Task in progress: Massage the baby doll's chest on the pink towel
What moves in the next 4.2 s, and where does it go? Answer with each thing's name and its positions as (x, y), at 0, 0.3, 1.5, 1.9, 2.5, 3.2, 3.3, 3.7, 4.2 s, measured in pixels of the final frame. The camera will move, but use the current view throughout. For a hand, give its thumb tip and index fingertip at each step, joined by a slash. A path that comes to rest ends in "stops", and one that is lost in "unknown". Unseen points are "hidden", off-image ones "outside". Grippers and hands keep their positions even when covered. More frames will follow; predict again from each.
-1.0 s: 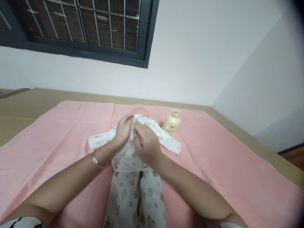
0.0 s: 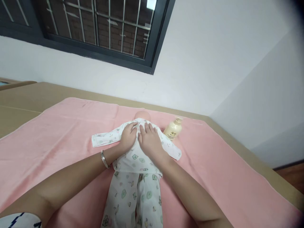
left hand: (136, 127)/(139, 123) (135, 128)/(140, 123) (139, 128)/(140, 126) (140, 131)/(139, 126) (139, 128)/(137, 128) (142, 133)/(138, 128) (142, 134)/(139, 128) (141, 132)/(139, 127) (140, 128)/(139, 123)
right hand: (140, 133)/(140, 125) (138, 137)/(137, 127) (143, 134)/(145, 126) (145, 130)/(147, 125) (145, 129)/(149, 126) (147, 128)/(148, 129) (147, 129)/(148, 129) (148, 128)/(147, 130) (143, 131)/(144, 126)

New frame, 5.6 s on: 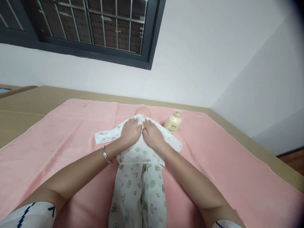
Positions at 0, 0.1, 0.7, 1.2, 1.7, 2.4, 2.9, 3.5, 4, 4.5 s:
left hand: (140, 125)/(138, 120) (142, 127)/(141, 121) (139, 124)/(140, 119) (136, 122)/(138, 118) (137, 123)/(139, 119) (164, 104)/(171, 108) (157, 107)/(166, 111) (141, 108)/(159, 114) (158, 131)/(189, 130) (170, 193)/(191, 138)
right hand: (144, 128)/(142, 121) (146, 124)/(144, 119) (146, 123)/(146, 120) (143, 126)/(142, 118) (141, 127)/(142, 117) (175, 116)/(177, 107) (169, 119)/(173, 108) (142, 128)/(144, 112) (141, 141)/(159, 107) (143, 175)/(165, 126)

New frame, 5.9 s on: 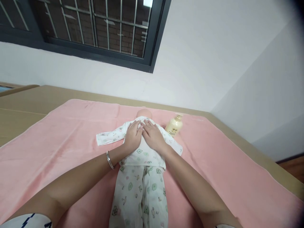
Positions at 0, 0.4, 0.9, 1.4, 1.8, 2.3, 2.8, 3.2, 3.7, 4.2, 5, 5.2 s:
right hand: (143, 129)/(141, 123) (142, 133)/(140, 124) (150, 127)/(149, 127) (148, 126)/(147, 121) (146, 129)/(144, 127) (146, 129)/(145, 127) (146, 129)/(143, 126) (148, 126)/(147, 125) (146, 130)/(148, 129) (148, 127)/(151, 126) (146, 130)/(148, 128) (148, 128)/(148, 128)

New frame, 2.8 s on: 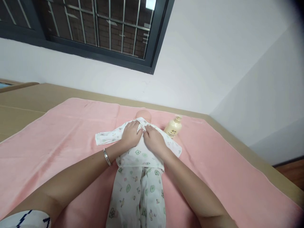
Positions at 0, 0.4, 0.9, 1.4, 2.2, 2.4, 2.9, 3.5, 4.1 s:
left hand: (141, 128)/(141, 123) (141, 128)/(140, 123) (141, 127)/(139, 125) (142, 128)/(140, 124) (142, 128)/(141, 123) (143, 128)/(141, 123) (143, 131)/(142, 125) (142, 129)/(140, 130) (143, 130)/(142, 124)
right hand: (145, 130)/(143, 127) (148, 127)/(146, 126) (145, 130)/(147, 130) (147, 128)/(150, 127) (145, 131)/(147, 129) (147, 129)/(147, 129) (148, 127)/(147, 124) stops

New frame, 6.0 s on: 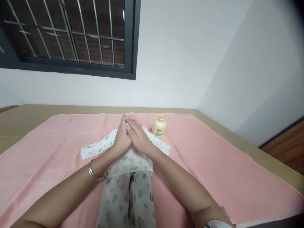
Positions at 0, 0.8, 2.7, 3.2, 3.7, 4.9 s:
left hand: (139, 127)/(132, 113) (149, 110)/(157, 111) (103, 132)/(116, 116) unknown
right hand: (128, 127)/(126, 119) (156, 115)/(155, 115) outside/(113, 164) unknown

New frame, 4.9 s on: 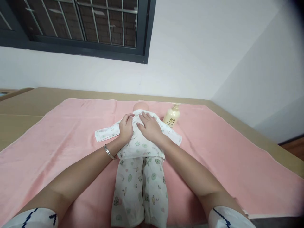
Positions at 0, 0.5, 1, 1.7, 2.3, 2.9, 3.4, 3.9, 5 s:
left hand: (131, 116)/(134, 115) (130, 117)/(134, 116) (134, 119)/(136, 113) (139, 122)/(141, 117) (139, 121)/(139, 117) (138, 119)/(137, 115) (139, 120)/(139, 116) (140, 122)/(142, 118) (138, 120)/(138, 114)
right hand: (137, 123)/(139, 115) (139, 121)/(139, 114) (141, 120)/(141, 114) (144, 119)/(142, 116) (142, 120)/(143, 115) (144, 119)/(145, 114) (144, 122)/(144, 115) (144, 120)/(144, 115) (143, 119)/(142, 113)

